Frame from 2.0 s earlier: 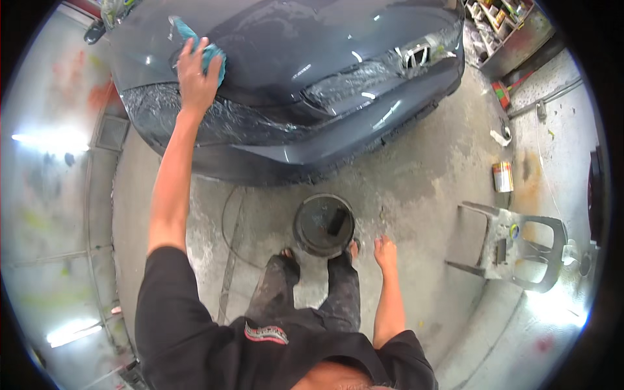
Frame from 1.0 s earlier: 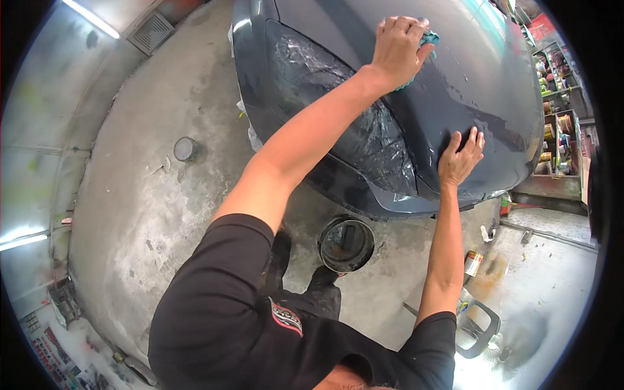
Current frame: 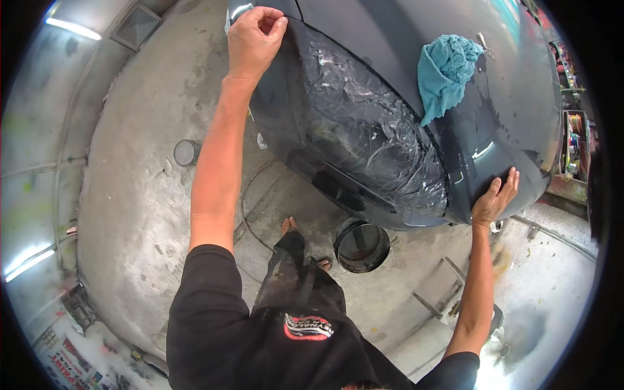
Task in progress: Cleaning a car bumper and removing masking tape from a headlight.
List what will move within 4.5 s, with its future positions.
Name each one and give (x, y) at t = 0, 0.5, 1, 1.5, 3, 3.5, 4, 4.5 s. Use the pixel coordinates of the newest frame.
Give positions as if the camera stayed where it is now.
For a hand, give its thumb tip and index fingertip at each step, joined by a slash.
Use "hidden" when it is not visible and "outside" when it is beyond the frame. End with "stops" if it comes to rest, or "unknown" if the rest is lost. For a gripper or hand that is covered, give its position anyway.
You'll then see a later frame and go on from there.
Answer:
paint-covered masking plastic sheet: (356, 107) (354, 116) (384, 145) (392, 149) (402, 156) (420, 173) (434, 187) (447, 205)
left hand: (282, 21)/(276, 18) (310, 40)/(306, 34) (363, 98)/(370, 89) (375, 97)/(375, 90) (371, 75)/(355, 64) (405, 107)/(373, 91) (410, 120)/(400, 114) (431, 204)/(428, 194)

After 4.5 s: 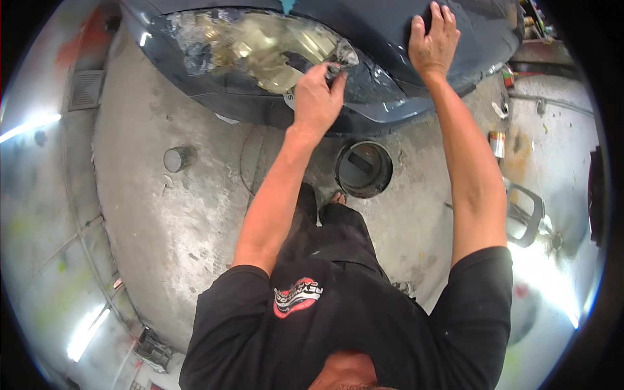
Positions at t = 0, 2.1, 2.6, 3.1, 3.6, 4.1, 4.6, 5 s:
paint-covered masking plastic sheet: (336, 60) hidden (197, 233) stops
left hand: (344, 75)/(337, 69) (249, 226)/(237, 220) (261, 127)/(236, 122) (242, 21)/(219, 10) (221, 14)/(215, 12) (218, 20)/(215, 15) (296, 28)/(278, 13) (355, 62)/(330, 40)

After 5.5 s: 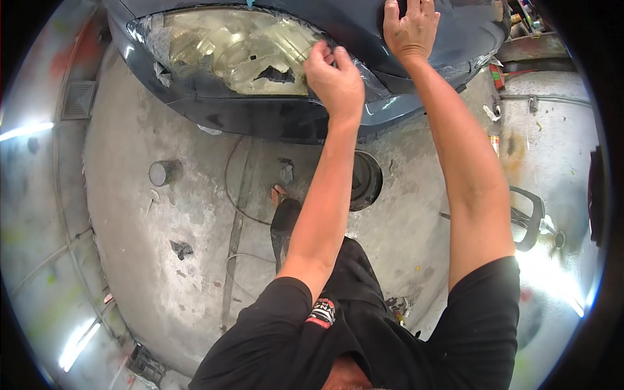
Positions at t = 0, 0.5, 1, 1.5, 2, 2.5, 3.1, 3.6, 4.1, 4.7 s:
gray masking plastic with yellow tape: (363, 76) (358, 72) (363, 77) (366, 76) (363, 84) (372, 93) (379, 127) (383, 80) (378, 78) (363, 84)
left hand: (343, 51)/(326, 44) (345, 59)/(331, 50) (355, 78)/(348, 67) (362, 74)/(356, 70) (363, 84)/(358, 83) (382, 113)/(379, 106) (387, 165)/(387, 158) (403, 85)/(383, 82) (388, 74)/(389, 78) (376, 78)/(378, 80)

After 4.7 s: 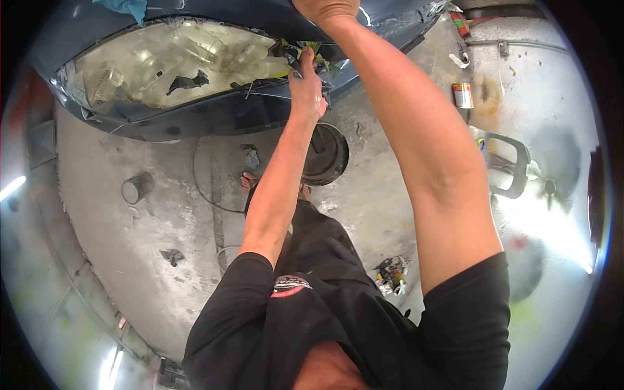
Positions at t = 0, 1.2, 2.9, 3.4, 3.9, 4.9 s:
gray masking plastic with yellow tape: (300, 57) (255, 101) (306, 150) (232, 140) (273, 131) outside
left hand: (306, 49)/(311, 50) (269, 93)/(270, 98) (319, 145)/(322, 151) (197, 139)/(207, 126) (273, 104)/(276, 114) outside

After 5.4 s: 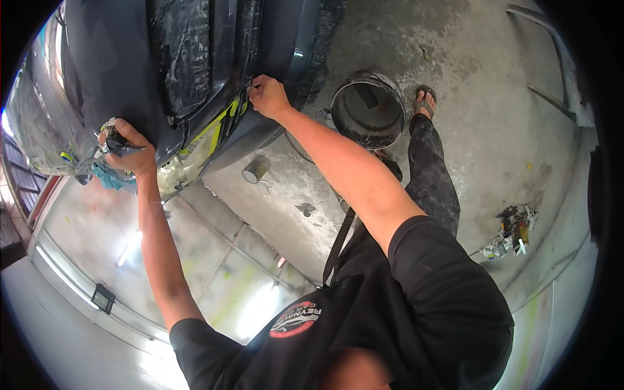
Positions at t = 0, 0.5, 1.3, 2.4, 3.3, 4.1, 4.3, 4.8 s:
yellow painted masking tape strip: (248, 82) (256, 74) (269, 64) (249, 88) (282, 28) outside outside (274, 14)
right hand: (253, 86)/(255, 85) (263, 86)/(265, 83) (280, 62)/(277, 61) (235, 104)/(240, 104) (260, 43)/(282, 20) (364, 4)/(368, 5) (300, 13)/(305, 17) (275, 31)/(275, 36)

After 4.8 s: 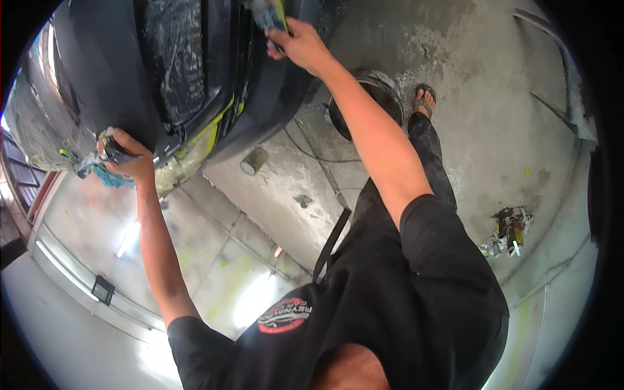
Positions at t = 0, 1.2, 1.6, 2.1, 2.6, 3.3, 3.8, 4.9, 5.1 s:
gray masking plastic with yellow tape: (113, 148) (111, 146) (107, 141) (106, 141) (123, 155) (436, 177) hidden hidden hidden
yellow painted masking tape strip: (271, 15) (284, 44) (444, 59) (453, 81) (471, 97) (424, 127) (515, 184) stops
left hand: (115, 128)/(113, 132) (116, 125)/(114, 130) (114, 121)/(110, 126) (110, 132)/(107, 126) (130, 153)/(121, 153) (428, 178)/(415, 153) (368, 151)/(365, 146) (370, 118)/(369, 112) (369, 119)/(367, 113)
right hand: (271, 33)/(271, 37) (289, 85)/(289, 81) (437, 99)/(443, 90) (446, 119)/(450, 115) (469, 133)/(473, 127) (446, 177)/(448, 169) (474, 201)/(476, 200) (373, 111)/(377, 108) (374, 116)/(380, 113)

